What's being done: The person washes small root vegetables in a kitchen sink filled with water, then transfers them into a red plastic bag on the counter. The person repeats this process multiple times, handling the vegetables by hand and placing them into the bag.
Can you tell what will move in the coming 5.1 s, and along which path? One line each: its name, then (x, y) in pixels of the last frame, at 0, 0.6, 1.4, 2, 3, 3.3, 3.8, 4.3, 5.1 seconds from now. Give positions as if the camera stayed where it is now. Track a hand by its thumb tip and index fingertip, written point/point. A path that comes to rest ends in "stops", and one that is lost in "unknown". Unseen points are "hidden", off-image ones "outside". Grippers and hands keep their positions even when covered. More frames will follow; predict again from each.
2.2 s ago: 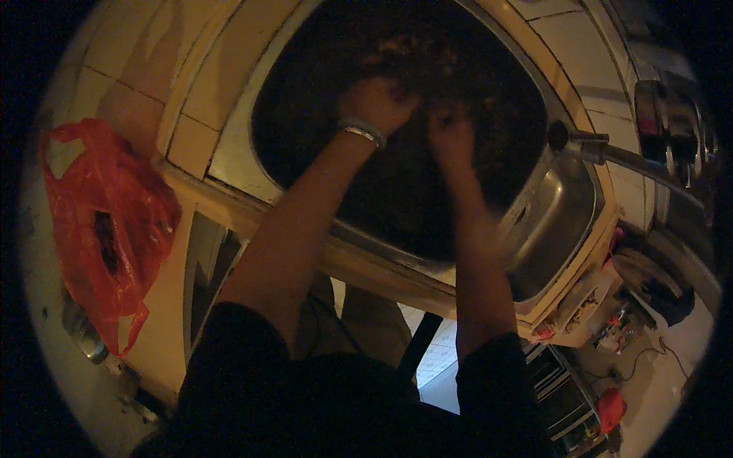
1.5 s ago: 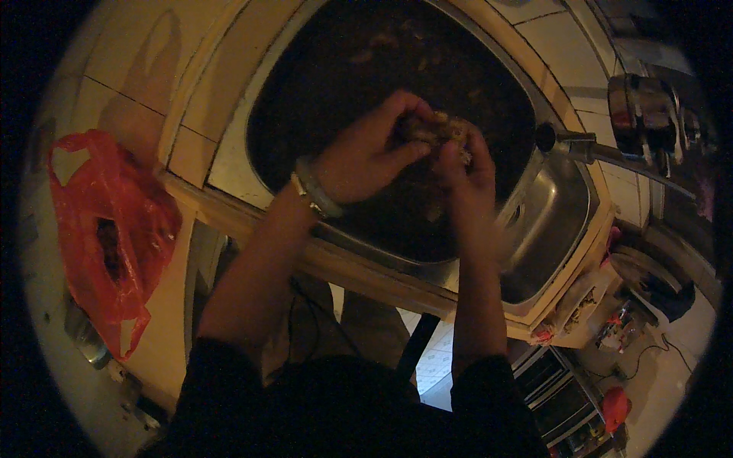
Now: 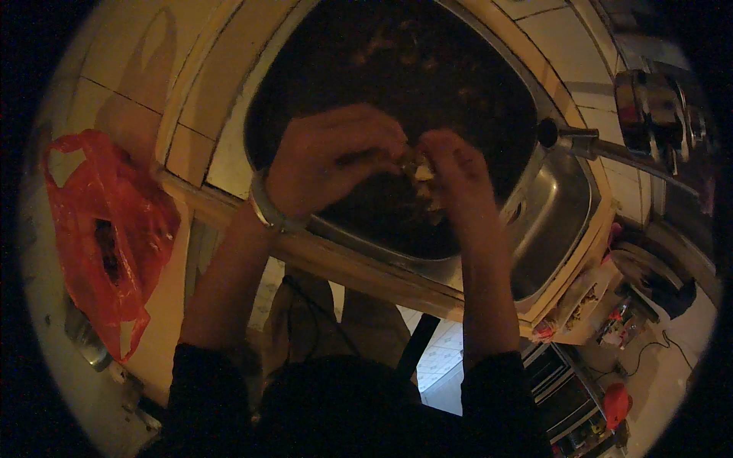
large knobby ginger root: (415, 169) (408, 153) (400, 133) (378, 137) (428, 153) (432, 150) hidden hidden (405, 141)
left hand: (393, 166)/(402, 147) (391, 121)/(375, 109) (398, 107)/(414, 108) (388, 127)/(392, 117) (362, 109)/(362, 94) (357, 115)/(356, 105) (390, 162)/(386, 159) (394, 174)/(389, 171) (409, 160)/(402, 120)
right hand: (421, 151)/(413, 149) (395, 104)/(416, 96) (426, 136)/(407, 144) (415, 135)/(407, 135) (474, 101)/(457, 81) (486, 110)/(475, 84) (417, 134)/(433, 109) (432, 150)/(452, 120) (425, 151)/(420, 163)

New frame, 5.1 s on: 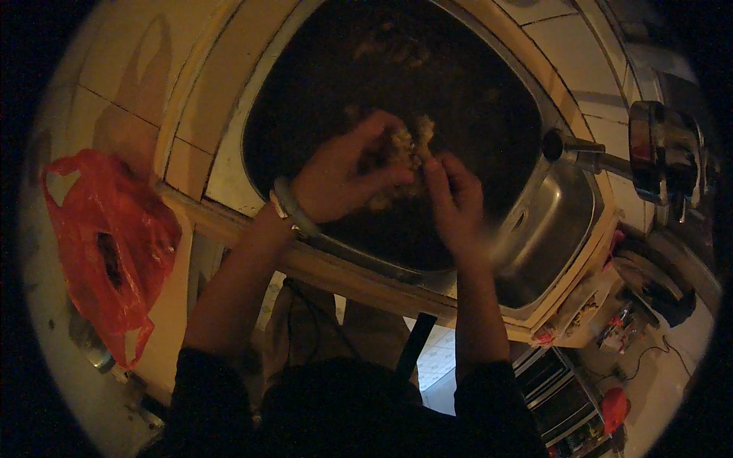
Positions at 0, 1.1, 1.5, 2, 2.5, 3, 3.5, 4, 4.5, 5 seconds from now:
large knobby ginger root: (405, 155) (395, 140) (404, 165) (420, 170) (417, 165) (412, 169) (396, 155) (380, 151) (371, 143) (403, 151)
left hand: (409, 177)/(403, 133) (396, 111)/(394, 103) (422, 171)/(409, 133) (407, 139)/(404, 132) (365, 159)/(375, 147) (363, 164)/(373, 153) (378, 172)/(361, 147) (384, 164)/(350, 144) (377, 130)/(355, 116) (393, 135)/(402, 124)
right hand: (426, 165)/(421, 176) (431, 124)/(430, 114) (459, 157)/(416, 147) (455, 159)/(454, 139) (455, 161)/(458, 154) (445, 153)/(435, 148) (420, 172)/(422, 162) (422, 160)/(425, 157) (401, 154)/(415, 143) (420, 137)/(408, 145)

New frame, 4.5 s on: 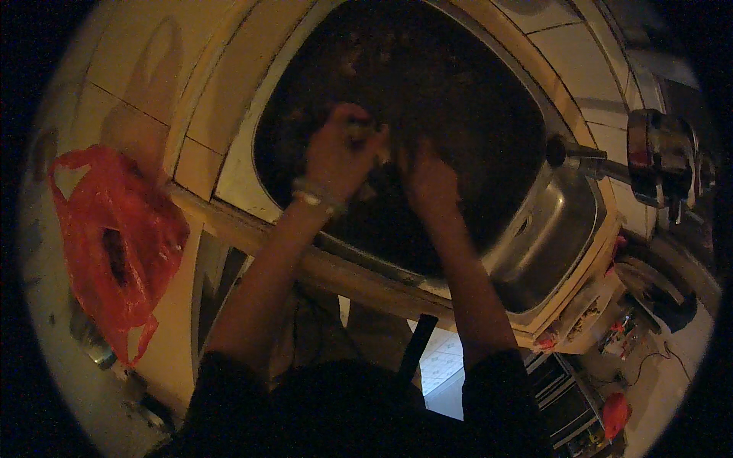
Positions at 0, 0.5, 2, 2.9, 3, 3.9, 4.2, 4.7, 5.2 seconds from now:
large knobby ginger root: (378, 149) (409, 156) hidden (382, 192) (382, 189) (408, 186) (407, 183) (405, 175) (402, 172)
left hand: (384, 136)/(362, 121) (399, 141)/(408, 130) (385, 135)/(362, 141) (387, 220)/(396, 188) (389, 218)/(397, 185) (394, 214)/(392, 201) (394, 200)/(389, 188) (400, 198)/(387, 199) (384, 185)/(393, 202)
right hand: (407, 160)/(421, 149) (425, 144)/(414, 151) (395, 161)/(417, 147) (410, 220)/(417, 183) (407, 223)/(421, 188) (429, 204)/(450, 193) (438, 213)/(436, 192) (421, 210)/(425, 185) (414, 209)/(419, 187)

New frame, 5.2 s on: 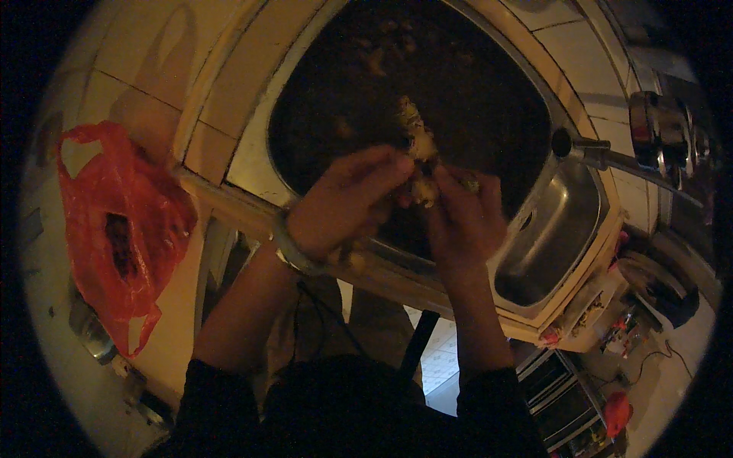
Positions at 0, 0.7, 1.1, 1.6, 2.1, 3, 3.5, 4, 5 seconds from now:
large knobby ginger root: (419, 155) (404, 162) (394, 158) (412, 137) (398, 147) (409, 127) (402, 122) (421, 161) (488, 209)
left hand: (402, 165)/(410, 183) (385, 163)/(400, 179) (384, 172)/(384, 184) (396, 94)/(404, 103) (416, 117)/(405, 119) (414, 105)/(401, 100) (398, 99)/(391, 99) (431, 142)/(435, 127) (497, 196)/(487, 159)
right hand: (429, 193)/(436, 169) (427, 193)/(427, 171) (417, 189)/(426, 176) (438, 139)/(431, 142) (417, 132)/(409, 134) (433, 117)/(424, 127) (465, 120)/(449, 122) (445, 131)/(441, 129) (540, 187)/(499, 161)

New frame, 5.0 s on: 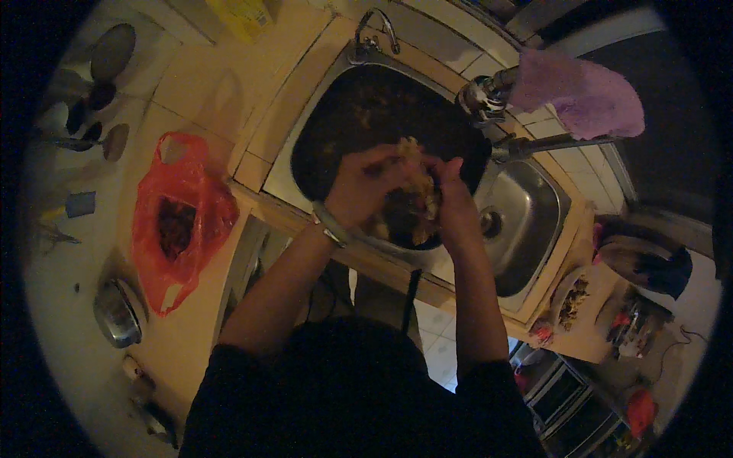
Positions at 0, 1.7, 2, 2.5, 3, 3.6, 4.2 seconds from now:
large knobby ginger root: (410, 183) (352, 189) (377, 174) (391, 180) (396, 203) stops
small ginger piece: hidden (462, 193) (436, 208) hidden hidden hidden hidden
left hand: (409, 172)/(407, 157) (376, 169)/(384, 150) (406, 190)/(395, 172) (396, 193)/(398, 179) (403, 221)/(405, 191) (393, 213)/(389, 184) (383, 216)/(381, 191)
right hand: (432, 162)/(418, 159) (472, 187)/(477, 117) (389, 219)/(425, 137) (419, 216)/(418, 214) (445, 202)/(439, 199) (435, 185)/(435, 171) (426, 219)/(421, 208)

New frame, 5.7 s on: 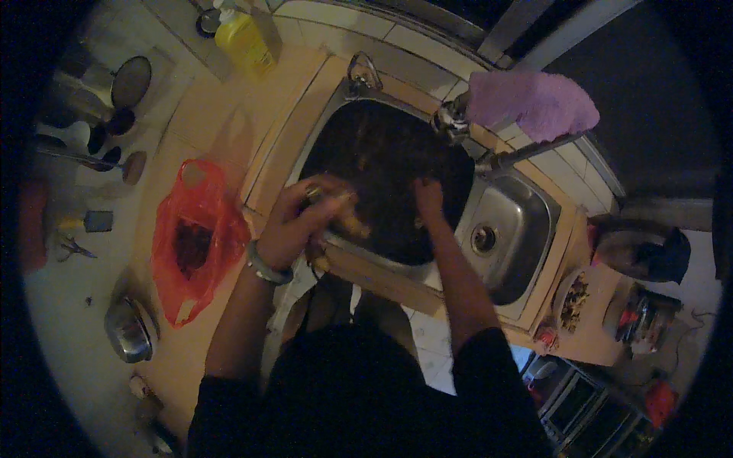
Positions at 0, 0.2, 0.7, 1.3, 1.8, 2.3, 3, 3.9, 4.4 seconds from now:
large knobby ginger root: (338, 215) (315, 211) (319, 216) (369, 219) (372, 191) (370, 214) (365, 224) (342, 224) (339, 203)
small ginger piece: (419, 218) (414, 212) (398, 197) (412, 196) hidden hidden hidden hidden hidden
left hand: (338, 203)/(338, 199) (297, 193)/(316, 188) (317, 180)/(329, 196) (388, 230)/(388, 223) (379, 204)/(377, 203) (368, 231)/(366, 230) (366, 242)/(361, 235) (340, 206)/(351, 230) (327, 170)/(362, 175)
right hand: (409, 178)/(412, 176) (385, 196)/(391, 184) (407, 180)/(409, 165) (413, 209)/(413, 175) (410, 184)/(415, 164) (405, 189)/(397, 167) (399, 173)/(396, 185) (407, 175)/(395, 180) (382, 176)/(372, 177)

